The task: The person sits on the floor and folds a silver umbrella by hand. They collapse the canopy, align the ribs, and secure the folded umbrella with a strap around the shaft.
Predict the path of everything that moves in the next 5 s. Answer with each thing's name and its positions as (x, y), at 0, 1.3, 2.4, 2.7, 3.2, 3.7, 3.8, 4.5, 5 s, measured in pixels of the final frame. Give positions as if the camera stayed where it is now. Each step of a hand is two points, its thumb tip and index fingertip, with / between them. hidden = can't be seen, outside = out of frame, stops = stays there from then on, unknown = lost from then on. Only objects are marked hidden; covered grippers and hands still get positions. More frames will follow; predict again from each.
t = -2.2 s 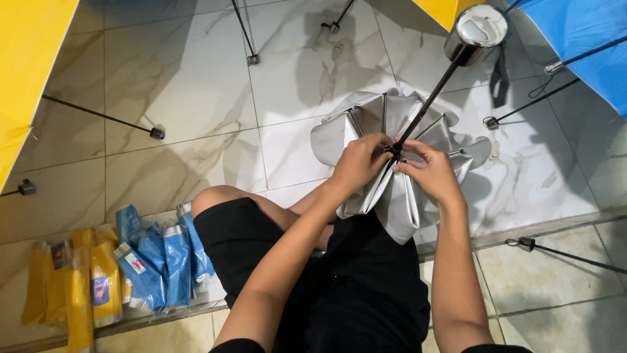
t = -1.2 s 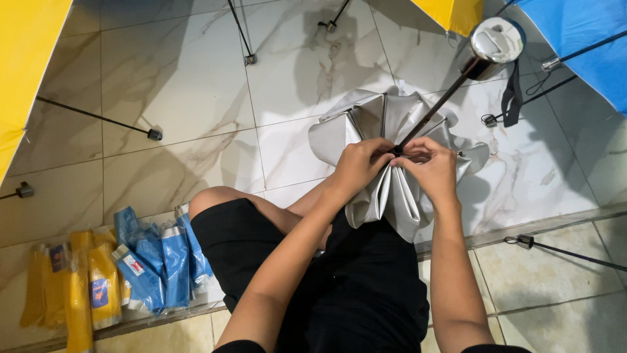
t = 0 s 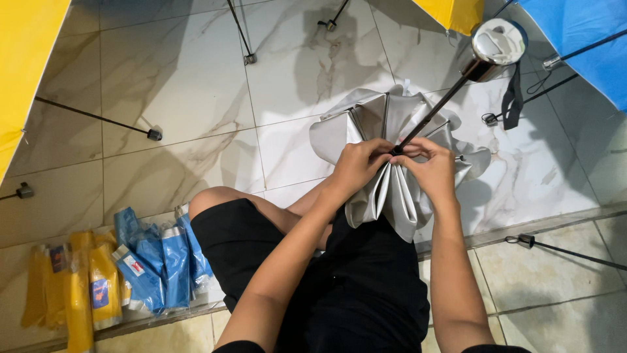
left hand: (391, 156)/(394, 146) (341, 178)/(353, 168) (339, 138)/(342, 131) (353, 118)/(352, 103) (377, 142)/(380, 121) (378, 151)/(394, 140) (377, 151)/(394, 141) (336, 160)/(347, 137) (346, 170)/(349, 163)
right hand: (388, 159)/(400, 142) (394, 150)/(399, 140) (395, 149)/(398, 141) (391, 151)/(398, 139) (396, 146)/(402, 134) stops

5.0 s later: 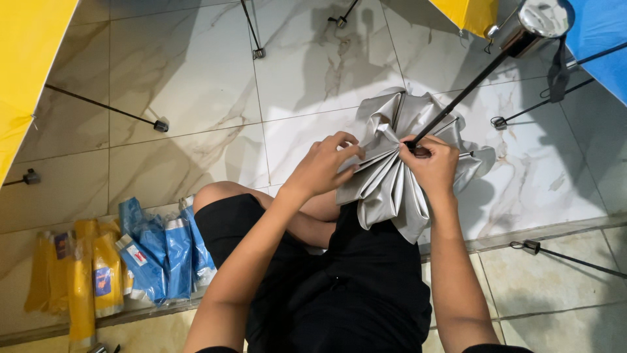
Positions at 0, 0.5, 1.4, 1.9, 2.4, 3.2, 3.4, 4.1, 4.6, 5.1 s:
silver folding umbrella: (410, 145) (410, 146) (408, 148) (404, 148) (397, 149) (400, 149) (400, 148) (404, 144) (412, 139) (410, 140)
left hand: (354, 168)/(357, 161) (343, 179)/(344, 173) (383, 159)/(385, 150) (399, 159)/(402, 140) (393, 156)/(397, 137) (394, 158)/(400, 142) (394, 155)/(399, 140) (396, 155)/(402, 135) (398, 151)/(403, 128) (350, 133)/(345, 115)
right hand: (403, 146)/(403, 141) (403, 147)/(404, 141) (402, 156)/(400, 147) (402, 159)/(406, 153) (405, 156)/(401, 146) (400, 153)/(405, 148) (400, 153)/(405, 148) (396, 151)/(405, 143) (400, 143)/(411, 138) (398, 142)/(406, 135)

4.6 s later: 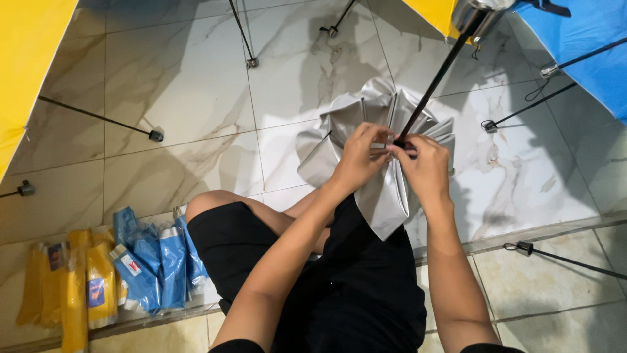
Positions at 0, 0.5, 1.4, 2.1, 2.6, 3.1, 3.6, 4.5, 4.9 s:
left hand: (386, 154)/(390, 132) (340, 139)/(334, 120) (372, 154)/(382, 144) (373, 160)/(387, 144) (336, 167)/(348, 144) (359, 179)/(358, 167) (348, 186)/(347, 173) (338, 185)/(338, 179) (325, 181)/(333, 175)
right hand: (388, 147)/(398, 142) (386, 146)/(394, 139) (388, 149)/(395, 137) (390, 146)/(395, 137) (392, 143)/(396, 135) stops

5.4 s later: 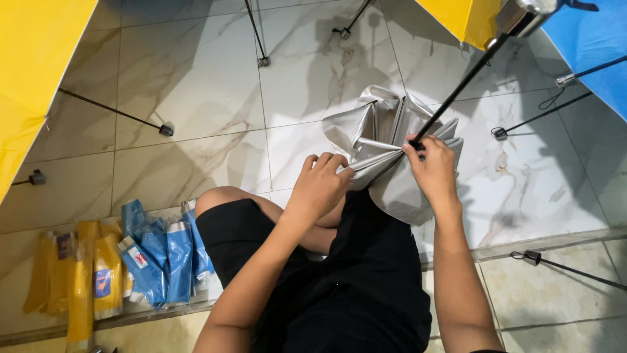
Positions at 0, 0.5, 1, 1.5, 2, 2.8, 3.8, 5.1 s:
left hand: (345, 184)/(347, 178) (361, 186)/(363, 172) (377, 174)/(385, 165) (366, 195)/(356, 187) (346, 155)/(346, 142) (343, 164)/(350, 159) (363, 153)/(361, 150) (363, 152)/(368, 133)
right hand: (404, 145)/(409, 139) (398, 148)/(401, 141) (398, 148)/(402, 142) (405, 147)/(407, 138) (409, 150)/(408, 143) (400, 162)/(398, 150) (403, 154)/(411, 148) (398, 150)/(408, 137)

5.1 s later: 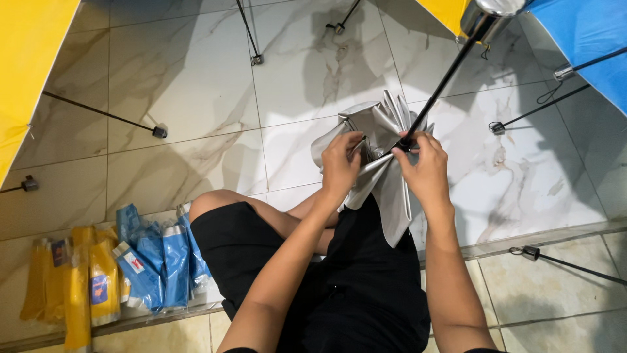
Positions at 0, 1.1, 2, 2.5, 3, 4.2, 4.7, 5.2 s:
left hand: (357, 152)/(362, 133) (371, 150)/(382, 140) (378, 155)/(387, 134) (348, 166)/(364, 146) (337, 171)/(346, 161) (316, 187)/(315, 174) (319, 182)/(312, 174) (358, 188)/(353, 181)

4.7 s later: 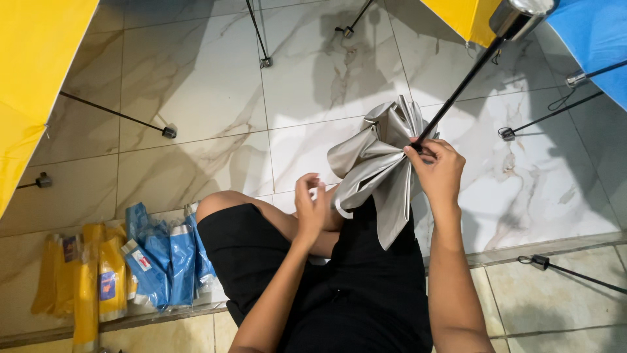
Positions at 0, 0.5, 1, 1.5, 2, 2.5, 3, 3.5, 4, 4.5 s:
left hand: (325, 186)/(318, 178) (364, 193)/(359, 185) (352, 195)/(354, 191) (347, 197)/(354, 190) (345, 190)/(346, 186) (348, 163)/(342, 164) (369, 137)/(369, 128) (372, 139)/(377, 128) (347, 134)/(347, 137) (338, 154)/(339, 151)
right hand: (405, 148)/(414, 140) (403, 148)/(412, 140) (404, 149)/(411, 138) (404, 150)/(410, 140) (401, 149)/(406, 138) (405, 150)/(411, 139) (402, 153)/(407, 143) (404, 152)/(410, 144) (410, 157)/(416, 147) (418, 154)/(422, 144)

